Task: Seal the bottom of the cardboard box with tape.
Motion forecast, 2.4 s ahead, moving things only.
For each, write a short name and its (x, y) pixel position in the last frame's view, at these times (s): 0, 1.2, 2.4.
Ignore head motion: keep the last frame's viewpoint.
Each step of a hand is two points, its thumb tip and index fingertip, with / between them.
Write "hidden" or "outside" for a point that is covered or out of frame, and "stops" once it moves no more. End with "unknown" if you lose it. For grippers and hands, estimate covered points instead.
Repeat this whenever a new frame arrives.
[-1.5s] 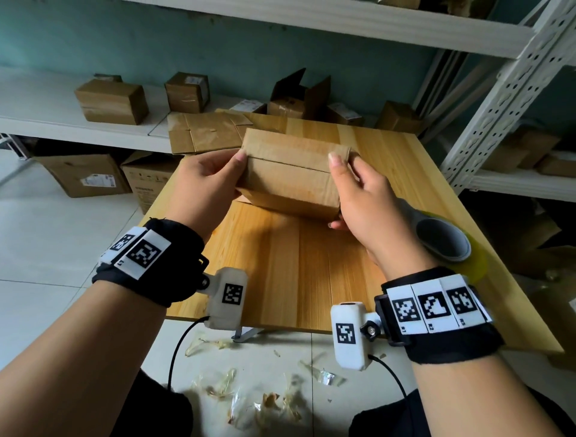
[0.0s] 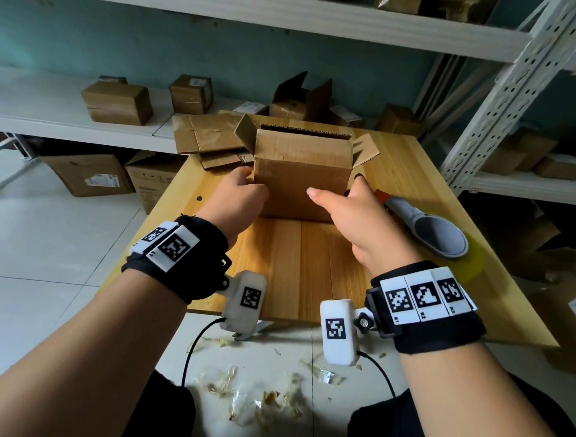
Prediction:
first cardboard box: (301, 175) (304, 165) (410, 122)
left hand: (261, 190)/(259, 168) (262, 151)/(264, 146) (388, 123)/(383, 115)
right hand: (311, 185)/(353, 171) (330, 167)/(353, 158) (418, 136)/(425, 134)

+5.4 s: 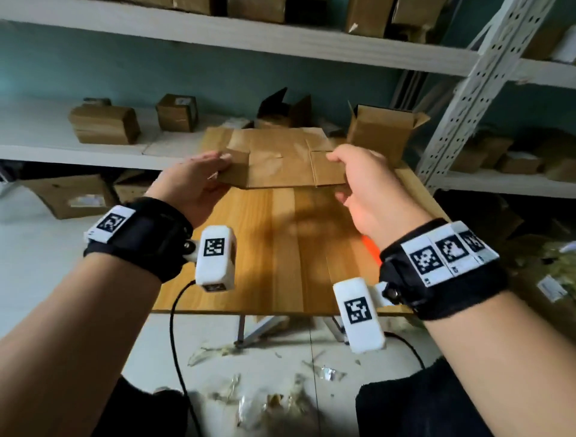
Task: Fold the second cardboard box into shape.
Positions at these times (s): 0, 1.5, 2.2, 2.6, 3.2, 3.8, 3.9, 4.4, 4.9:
second cardboard box: (279, 158) (275, 183) (288, 191) (284, 192) (284, 194) (293, 180) (295, 178) (299, 176) (303, 177)
left hand: (230, 154)/(228, 148) (224, 157)/(243, 172) (218, 169)/(251, 167) (216, 164)/(252, 165) (220, 160)/(255, 166) (224, 147)/(257, 157) (234, 142)/(257, 156) (240, 140)/(261, 155) (247, 148)/(261, 158)
right hand: (328, 152)/(334, 153) (318, 199)/(310, 188) (328, 209)/(332, 201) (321, 216)/(322, 199) (319, 218)/(320, 189) (304, 224)/(325, 182) (301, 222)/(325, 178) (372, 191)/(328, 177) (345, 176)/(331, 168)

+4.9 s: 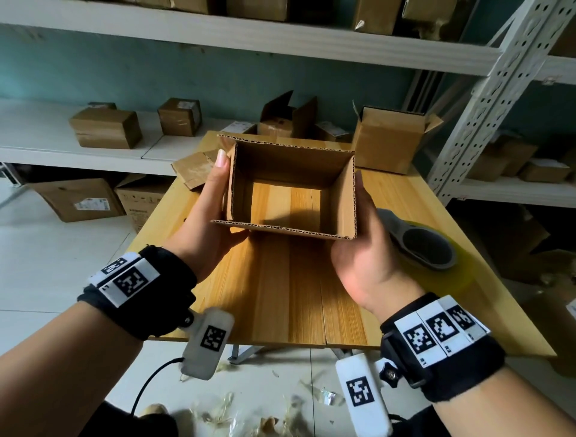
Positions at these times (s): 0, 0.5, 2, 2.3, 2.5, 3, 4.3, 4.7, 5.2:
second cardboard box: (290, 187) (292, 198) (310, 190) (312, 183) (310, 183) (303, 189) (298, 203) (299, 213) (295, 220)
left hand: (225, 154)/(247, 164) (241, 171)/(266, 181) (232, 179)/(275, 159) (281, 212)/(270, 164) (278, 204)/(267, 164) (268, 184)/(265, 169) (239, 150)/(267, 176) (248, 163)/(272, 190) (248, 172)/(267, 188)
right hand: (335, 188)/(324, 177) (334, 192)/(326, 183) (348, 186)/(365, 157) (352, 185)/(365, 157) (351, 180)/(360, 157) (338, 189)/(350, 156) (349, 172)/(331, 172) (348, 181)/(331, 187) (340, 180)/(328, 191)

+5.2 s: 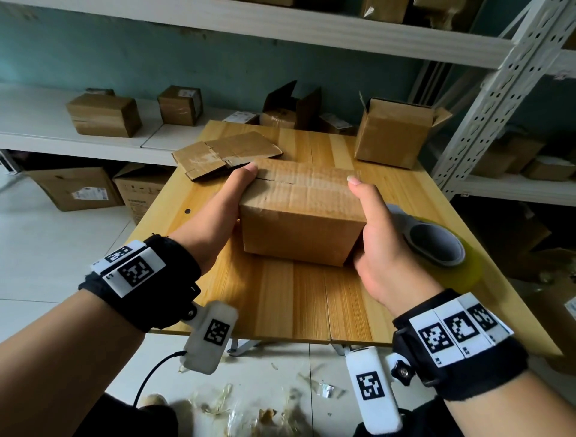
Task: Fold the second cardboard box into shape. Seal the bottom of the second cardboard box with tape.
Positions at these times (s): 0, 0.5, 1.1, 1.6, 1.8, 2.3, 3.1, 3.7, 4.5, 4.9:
second cardboard box: (301, 213) (299, 214) (306, 211) (312, 183) (314, 194) stops
orange tape dispenser with tape roll: (434, 244) (434, 244) (434, 244) (434, 244) (434, 244) (399, 240) (378, 249) (347, 245) (343, 250) (345, 245)
left hand: (254, 162)/(273, 180) (260, 168)/(268, 186) (311, 206)/(304, 179) (286, 175)/(294, 166) (305, 187)/(302, 178) (306, 202)/(308, 208) (316, 177)/(322, 203) (297, 193)/(315, 209) (289, 205)/(300, 211) (296, 197)/(298, 202)
right hand: (350, 172)/(335, 184) (347, 176)/(347, 179) (336, 168)/(323, 164) (341, 184)/(346, 160) (351, 192)/(352, 170) (366, 248)/(406, 220) (366, 223)/(380, 207) (332, 221)/(343, 203) (337, 236)/(340, 205) (339, 230)/(342, 200)

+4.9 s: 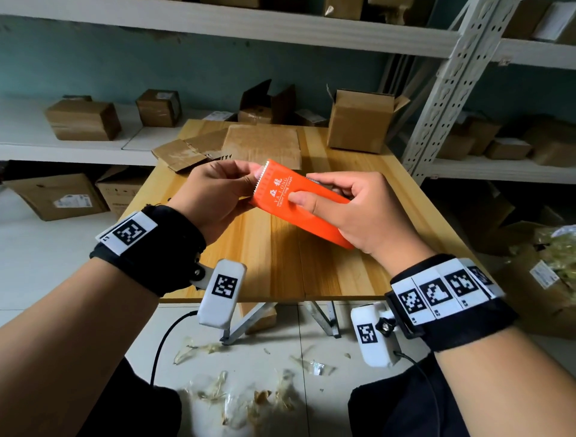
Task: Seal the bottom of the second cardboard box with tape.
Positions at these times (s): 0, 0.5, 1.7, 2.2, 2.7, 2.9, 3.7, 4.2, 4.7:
orange tape dispenser with tape roll: (304, 204) (307, 207) (364, 226) (383, 219) (365, 207) (378, 204) (414, 201) stops
strip of clear tape: hidden hidden (255, 180) (266, 183) (300, 196) (258, 200) (265, 175) (277, 191) (272, 195)
left hand: (264, 172)/(267, 177) (261, 171)/(264, 178) (199, 159)/(200, 161) (230, 179)/(228, 175) (299, 208)/(293, 204) (266, 166)/(260, 154) (241, 134)/(238, 133) (233, 136)/(228, 133) (234, 174)/(239, 170)
right hand: (301, 194)/(306, 173) (304, 200)/(309, 177) (359, 220)/(359, 194) (369, 212)/(381, 187) (352, 197)/(373, 181) (353, 199)/(384, 182) (283, 184)/(250, 206) (297, 196)/(309, 188) (302, 213)/(304, 217)

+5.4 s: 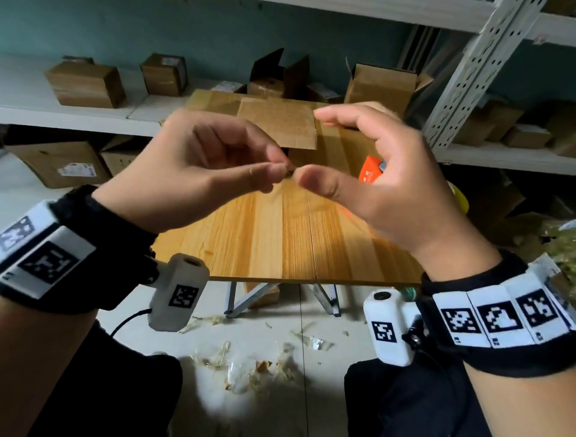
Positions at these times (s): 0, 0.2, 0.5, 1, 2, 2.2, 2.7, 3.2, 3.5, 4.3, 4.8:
second cardboard box: (279, 125) (279, 125) (279, 125) (279, 125) (279, 125) (279, 125) (279, 125) (279, 114) (278, 131) (291, 166) (306, 176)
strip of clear tape: (293, 174) (290, 173) (281, 156) (271, 151) (293, 145) (286, 100) (317, 111) (313, 115) (324, 130) (369, 76) (292, 137)
left hand: (278, 175)/(279, 169) (277, 165)/(278, 160) (262, 136)/(261, 129) (263, 132)/(262, 138) (289, 125)/(289, 134) (277, 50)/(280, 76) (234, 106)/(236, 125) (247, 109)/(240, 125) (255, 155)/(231, 110) (269, 142)/(266, 140) (285, 155)/(282, 149)
right hand: (305, 171)/(317, 116) (283, 214)/(292, 154) (288, 236)/(304, 163) (315, 144)/(336, 96) (297, 150)/(304, 172) (286, 92)/(295, 122) (310, 94)/(316, 109) (317, 99)/(317, 117) (330, 123)/(326, 139) (384, 69)/(368, 100) (283, 108)/(294, 138)

